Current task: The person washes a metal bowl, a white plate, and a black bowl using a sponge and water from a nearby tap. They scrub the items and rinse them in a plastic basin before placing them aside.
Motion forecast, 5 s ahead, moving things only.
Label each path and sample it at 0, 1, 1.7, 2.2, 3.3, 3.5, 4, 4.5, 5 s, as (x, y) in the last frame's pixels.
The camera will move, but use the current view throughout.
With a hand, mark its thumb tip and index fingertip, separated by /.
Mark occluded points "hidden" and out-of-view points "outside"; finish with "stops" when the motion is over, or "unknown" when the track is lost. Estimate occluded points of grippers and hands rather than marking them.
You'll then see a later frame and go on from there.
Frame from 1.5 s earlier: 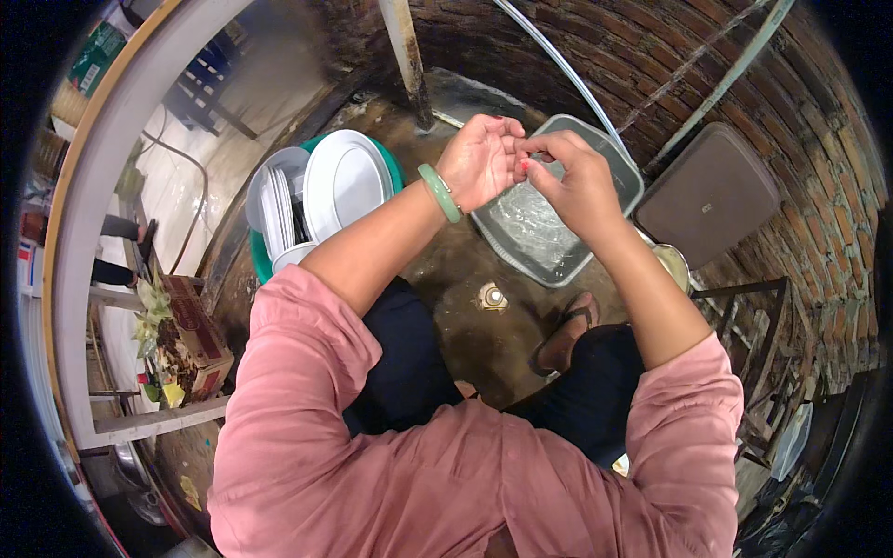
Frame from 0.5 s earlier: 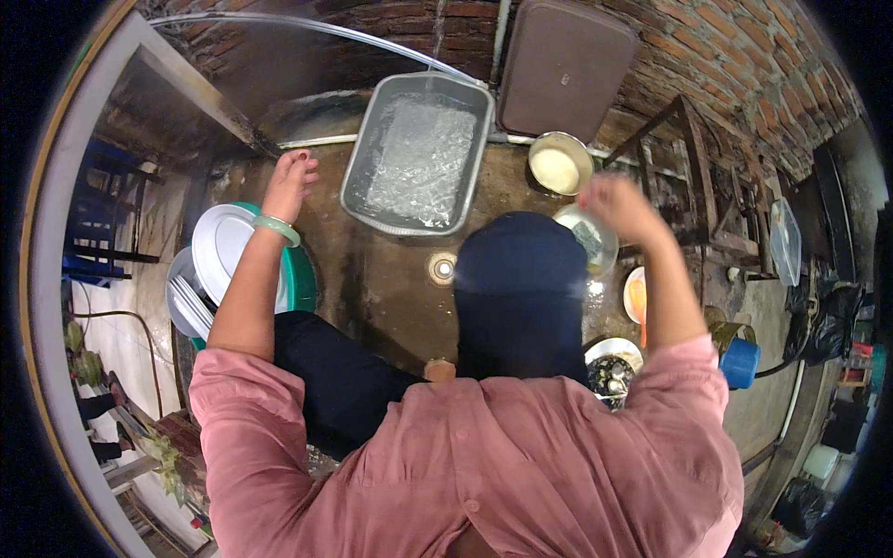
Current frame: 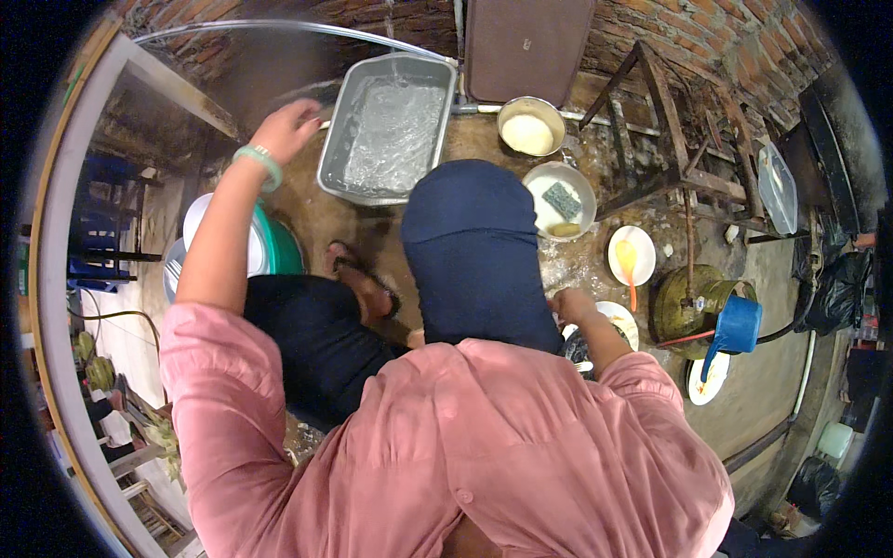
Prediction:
stainless steel bowl: (530, 128) (527, 124) (559, 108) (506, 157) (502, 104) (509, 101) (509, 97) (496, 103) (534, 143)
green sponge: (561, 201) (561, 201) (561, 201) (561, 201) (512, 131) (489, 147) (487, 134) (499, 126) (509, 118)
left hand: (315, 122)/(313, 110) (391, 164)/(391, 150) (454, 134)/(444, 129) (478, 162)/(471, 154) (467, 110)/(468, 101) (467, 112)/(466, 102) (473, 109)/(454, 101) (473, 133)/(463, 122) (501, 159)/(512, 159)
right hand: (554, 307)/(558, 306) (533, 162)/(537, 148) (591, 110)/(582, 110) (551, 180)/(549, 170) (516, 137)/(519, 134) (500, 152)/(494, 139) (500, 147)/(495, 137) (501, 157)/(501, 151) (523, 144)/(519, 140)

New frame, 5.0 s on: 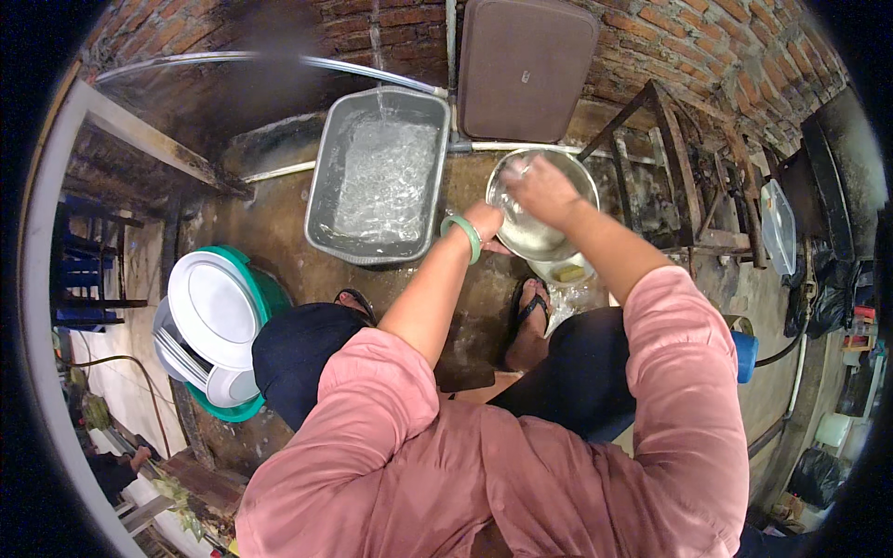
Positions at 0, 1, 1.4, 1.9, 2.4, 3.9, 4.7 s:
stainless steel bowl: (543, 204) (541, 194) (510, 177) (525, 198) (530, 191) (512, 180) (376, 295)
green sponge: (516, 173) (526, 175) (505, 208) (540, 129) (553, 130) (539, 158) (550, 237)
left hand: (508, 221)/(517, 216) (505, 213)/(504, 198) (480, 195)/(486, 192) (494, 158)/(491, 178) (465, 152)/(483, 159) (462, 161)/(473, 159) (392, 279)/(388, 279)
right hand: (529, 200)/(525, 194) (530, 204)/(518, 187) (508, 238)/(511, 212) (522, 151)/(539, 126) (546, 121)/(528, 129) (535, 161)/(541, 151) (475, 209)/(482, 205)

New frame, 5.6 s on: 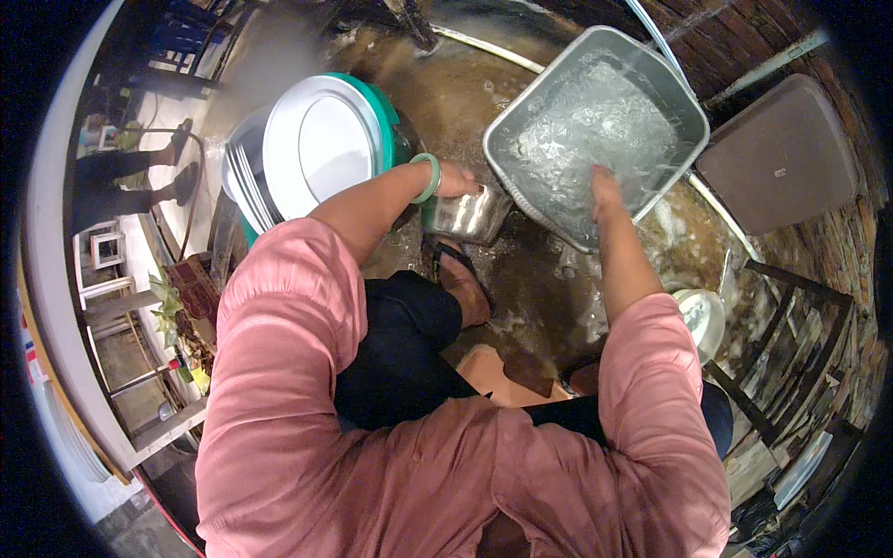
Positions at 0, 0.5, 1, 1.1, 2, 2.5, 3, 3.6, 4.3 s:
stainless steel bowl: (465, 209) (460, 210) (470, 199) (464, 206) (463, 230) (526, 133) (620, 119) (571, 124) (618, 2)
left hand: (474, 193)/(465, 193) (461, 173)/(441, 176) (438, 228)/(447, 225) (429, 227)/(438, 225) (475, 179)/(465, 175) (515, 142)/(482, 116) (514, 156)/(512, 116) (488, 111)/(486, 95) (437, 115)/(435, 103)
right hand: (581, 161)/(578, 167) (561, 152)/(563, 149) (537, 151)/(533, 151) (588, 153)/(588, 153) (482, 167)/(478, 163) (618, 133)/(577, 144) (642, 154)/(648, 108) (598, 149)/(597, 143) (633, 45)/(621, 34)

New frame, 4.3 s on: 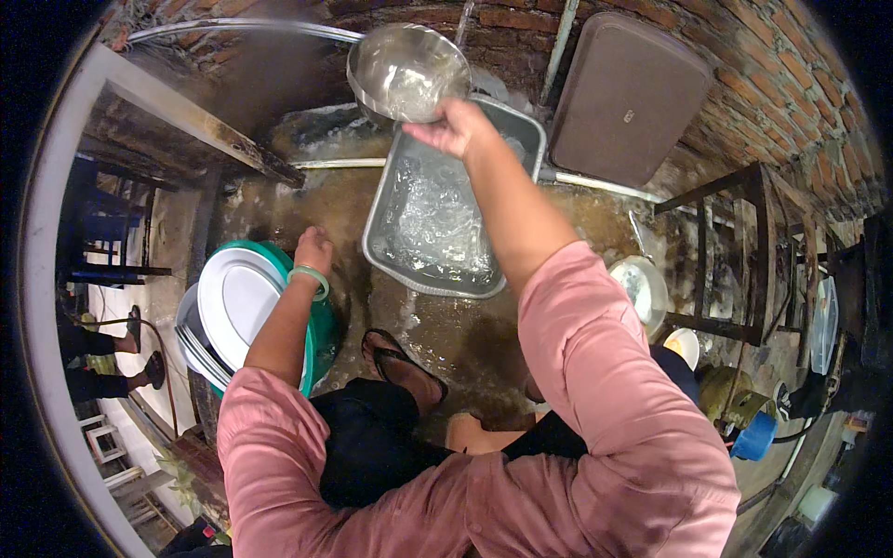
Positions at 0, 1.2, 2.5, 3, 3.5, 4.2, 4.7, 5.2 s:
stainless steel bowl: (407, 75) (515, 99) (598, 81) (454, 170) (425, 212) (592, 102) (445, 226) (532, 158)
left hand: (324, 244)/(319, 234) (349, 270)/(349, 260) (367, 283)/(371, 276) (359, 295)/(361, 289) (354, 302)/(358, 294) (368, 288)/(370, 282) (358, 305)/(362, 296) (369, 290)/(370, 283)
right hand: (433, 106)/(425, 101) (521, 155)/(503, 151) (593, 126)/(585, 118) (490, 197)/(484, 154) (451, 236)/(456, 222) (595, 156)/(583, 144) (467, 245)/(462, 205) (539, 199)/(527, 190)

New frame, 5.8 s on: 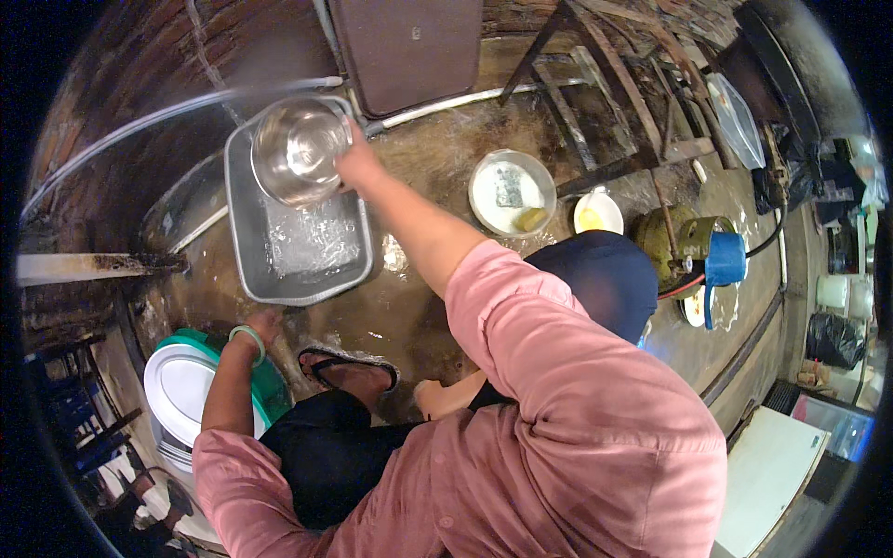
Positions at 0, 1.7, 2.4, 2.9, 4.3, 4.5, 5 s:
stainless steel bowl: (301, 152) (361, 121) (325, 173) (292, 210) (299, 206) (289, 209) (289, 222)
gray plastic basin: (297, 206) (300, 190) (298, 183) (306, 184) stops
left hand: (276, 327)/(276, 320) (331, 280)/(329, 275) (253, 264)/(251, 269) (256, 259)/(275, 255) (275, 235)/(282, 231) (265, 228)/(274, 234) (259, 235)/(261, 234)
right hand: (341, 155)/(341, 119) (391, 150)/(393, 129) (339, 193)/(315, 161) (325, 210)/(324, 205) (375, 190)/(371, 172) (506, 115)/(503, 90) (607, 341)/(606, 327)

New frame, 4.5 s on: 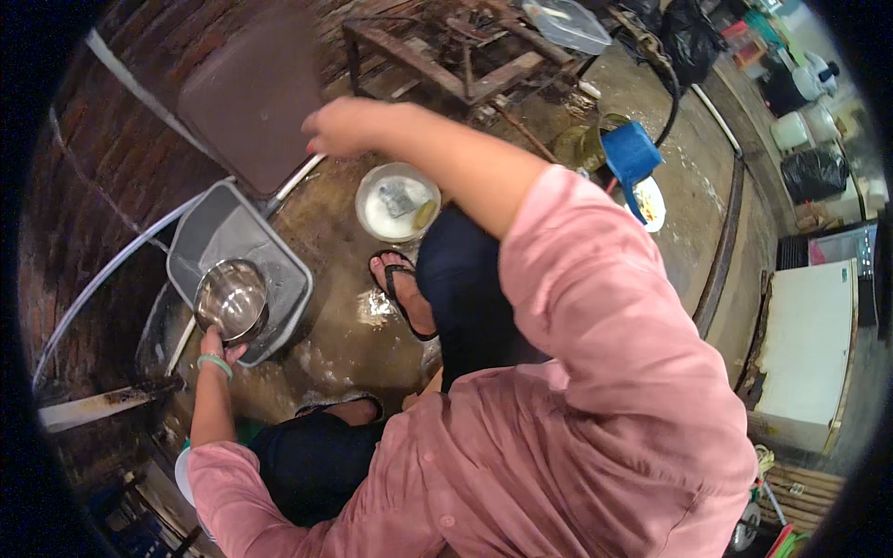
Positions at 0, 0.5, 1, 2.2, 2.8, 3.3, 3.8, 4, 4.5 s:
stainless steel bowl: (232, 300) (232, 309) (228, 320) (250, 320) (238, 273) (214, 226) (286, 180) (197, 195) (124, 465)
gray plastic basin: (239, 271) (239, 271) (239, 271) (220, 272) stops
left hand: (218, 322)/(229, 324) (213, 328)/(217, 327) (226, 344)/(231, 347) (243, 351)/(254, 355) (225, 306)/(219, 306) (205, 271)/(184, 260) (213, 274)/(216, 270) (177, 254)/(188, 242) (130, 497)/(131, 494)
right hand: (314, 150)/(312, 131) (543, 288)/(539, 276) (358, 223)/(358, 218) (279, 246)/(289, 250) (292, 210)/(283, 196) (272, 231)/(241, 229) (317, 148)/(314, 156) (224, 134)/(216, 153) (158, 298)/(165, 295)

